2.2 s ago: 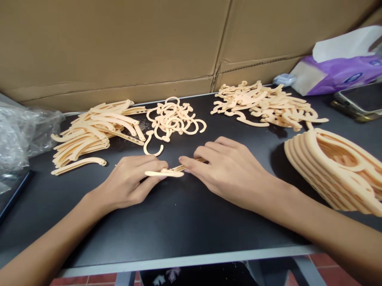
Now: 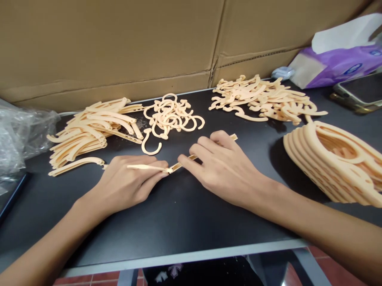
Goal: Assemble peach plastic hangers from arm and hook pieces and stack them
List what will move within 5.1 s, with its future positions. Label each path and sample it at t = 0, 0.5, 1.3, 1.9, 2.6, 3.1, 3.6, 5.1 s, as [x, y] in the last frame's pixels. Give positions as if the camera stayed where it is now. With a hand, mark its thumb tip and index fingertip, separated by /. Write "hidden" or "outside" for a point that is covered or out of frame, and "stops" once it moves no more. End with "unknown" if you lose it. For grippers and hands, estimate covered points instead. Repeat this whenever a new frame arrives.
peach plastic hanger body with hook: [168, 170] [170, 170] [172, 174] [173, 174] [167, 163] [166, 151] [175, 138] [176, 142]
left hand: [163, 174]/[164, 174] [162, 173]/[164, 171] [158, 173]/[163, 174] [158, 173]/[160, 177] [163, 169]/[153, 174] [160, 165]/[161, 157] [158, 165]/[161, 156] [177, 220]/[182, 187]
right hand: [191, 157]/[189, 163] [195, 156]/[191, 160] [194, 156]/[192, 161] [193, 158]/[194, 167] [191, 160]/[191, 167] [182, 159]/[184, 159] [189, 150]/[194, 155] [197, 207]/[197, 169]

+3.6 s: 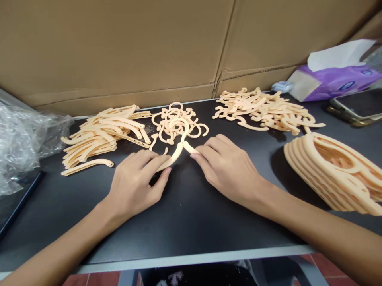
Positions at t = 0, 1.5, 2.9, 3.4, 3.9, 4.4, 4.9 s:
peach plastic hanger body with hook: [182, 143] [183, 147] [183, 147] [180, 147] [180, 148] [186, 158] [186, 168]
peach notched hanger end piece: [249, 127] [249, 127] [249, 127] [249, 127] [249, 127] [245, 123] [240, 119]
left hand: [166, 168]/[169, 159] [182, 221]/[187, 190] [181, 229]/[180, 192] [172, 163]/[171, 156] [166, 167]/[171, 158] [165, 171]/[174, 163] [164, 172]/[172, 170]
right hand: [195, 155]/[199, 159] [201, 210]/[202, 173] [200, 214]/[201, 176] [201, 213]/[200, 176] [229, 177]/[221, 167] [241, 130]/[247, 130] [239, 126]/[246, 127]

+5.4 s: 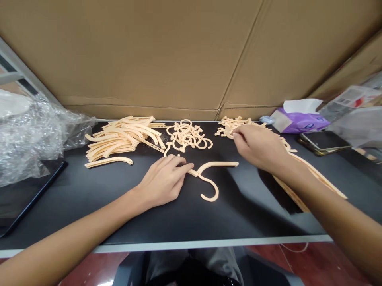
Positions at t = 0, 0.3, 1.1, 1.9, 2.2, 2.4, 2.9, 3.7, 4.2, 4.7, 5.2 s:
peach plastic hanger body with hook: [197, 173] [196, 176] [194, 188] [177, 159] [172, 161] [171, 161] stops
peach notched hanger end piece: [236, 133] [215, 148] [205, 155] [211, 152] [210, 154] [213, 163] [216, 167] stops
left hand: [182, 173]/[192, 167] [183, 173]/[191, 170] [188, 186]/[201, 176] [179, 162]/[177, 167] [178, 163]/[171, 164] [177, 162]/[171, 163] stops
right hand: [238, 135]/[235, 138] [219, 147]/[214, 149] [211, 155]/[207, 160] [217, 151]/[211, 156] [211, 157]/[211, 162] [211, 160]/[215, 169] [212, 161]/[223, 172] [211, 162]/[221, 173] [211, 162]/[219, 171] [211, 162]/[222, 172] [211, 162]/[223, 172]

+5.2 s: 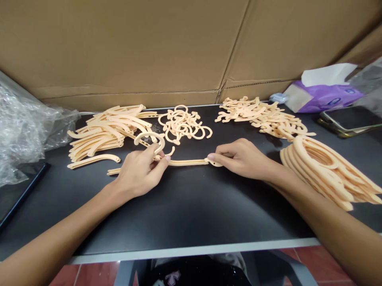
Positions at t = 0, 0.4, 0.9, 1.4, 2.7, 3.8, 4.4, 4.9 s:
peach plastic hanger body with hook: [159, 157] [159, 158] [159, 158] [156, 156] [154, 150] [157, 136] stops
peach notched hanger end piece: [215, 163] [214, 164] [215, 164] [210, 160] [207, 167] [220, 147] [230, 147] [231, 152]
peach notched hanger end piece: hidden hidden hidden hidden hidden hidden [228, 117] [224, 127]
left hand: [165, 158]/[160, 162] [165, 159]/[160, 163] [164, 158]/[160, 163] [164, 156]/[158, 160] [165, 150]/[153, 158] [158, 144]/[154, 137] stops
right hand: [208, 156]/[223, 166] [208, 156]/[222, 167] [208, 157]/[222, 167] [208, 160]/[215, 163] [208, 166]/[218, 172] [214, 144]/[217, 151] [235, 124]/[229, 122] [237, 124]/[227, 121]

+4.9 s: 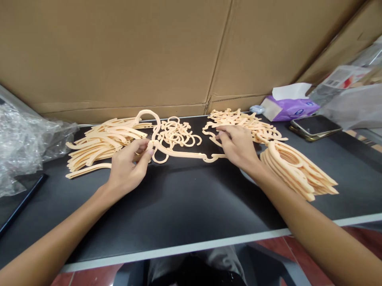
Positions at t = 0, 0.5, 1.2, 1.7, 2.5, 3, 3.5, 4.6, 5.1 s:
peach plastic hanger body with hook: [154, 143] [159, 147] [162, 149] [162, 159] [154, 169] [159, 167] [177, 141] [184, 141] [185, 143]
peach notched hanger end piece: [217, 156] [220, 165] [228, 175] hidden hidden [238, 189] [232, 148] [230, 141] [231, 143]
peach notched hanger end piece: [211, 135] [209, 138] [214, 132] [170, 144] [147, 145] [148, 146] [137, 140] [136, 139] [145, 147]
left hand: [154, 151]/[152, 145] [158, 156]/[157, 150] [160, 158]/[159, 152] [157, 153]/[159, 162] [154, 145]/[155, 156] [152, 149]/[153, 159] [140, 141]/[138, 154] [143, 143]/[144, 147] [146, 150]/[145, 152]
right hand: [222, 133]/[214, 130] [207, 146]/[211, 145] [218, 137]/[215, 138] [172, 150]/[168, 156] [158, 173]/[155, 170] [157, 174]/[161, 174] [177, 145]/[180, 151] [182, 143]/[189, 149] [182, 145]/[191, 151]

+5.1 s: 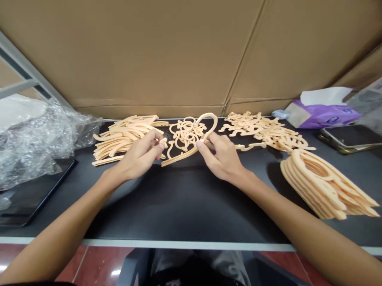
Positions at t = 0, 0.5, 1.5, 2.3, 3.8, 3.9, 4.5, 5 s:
peach plastic hanger body with hook: [201, 142] [198, 148] [196, 150] [196, 151] [194, 151] [194, 151] [195, 148] [196, 148]
peach notched hanger end piece: [251, 146] [246, 150] [235, 146] [233, 144] [230, 144] [230, 145] [237, 147] [240, 146]
peach notched hanger end piece: [163, 143] [156, 166] [151, 175] [151, 178] [154, 178] [155, 178] [157, 173] [157, 171]
left hand: [164, 146]/[162, 147] [154, 169]/[157, 169] [155, 175]/[157, 177] [157, 178]/[156, 183] [156, 177]/[156, 187] [155, 175]/[157, 185] [155, 173]/[159, 175] [159, 172]/[159, 173]
right hand: [199, 144]/[207, 151] [193, 150]/[201, 153] [193, 153]/[205, 156] [192, 154]/[200, 156] [190, 155]/[198, 157] [190, 154]/[200, 157] [192, 150]/[205, 155] [192, 149]/[205, 154]

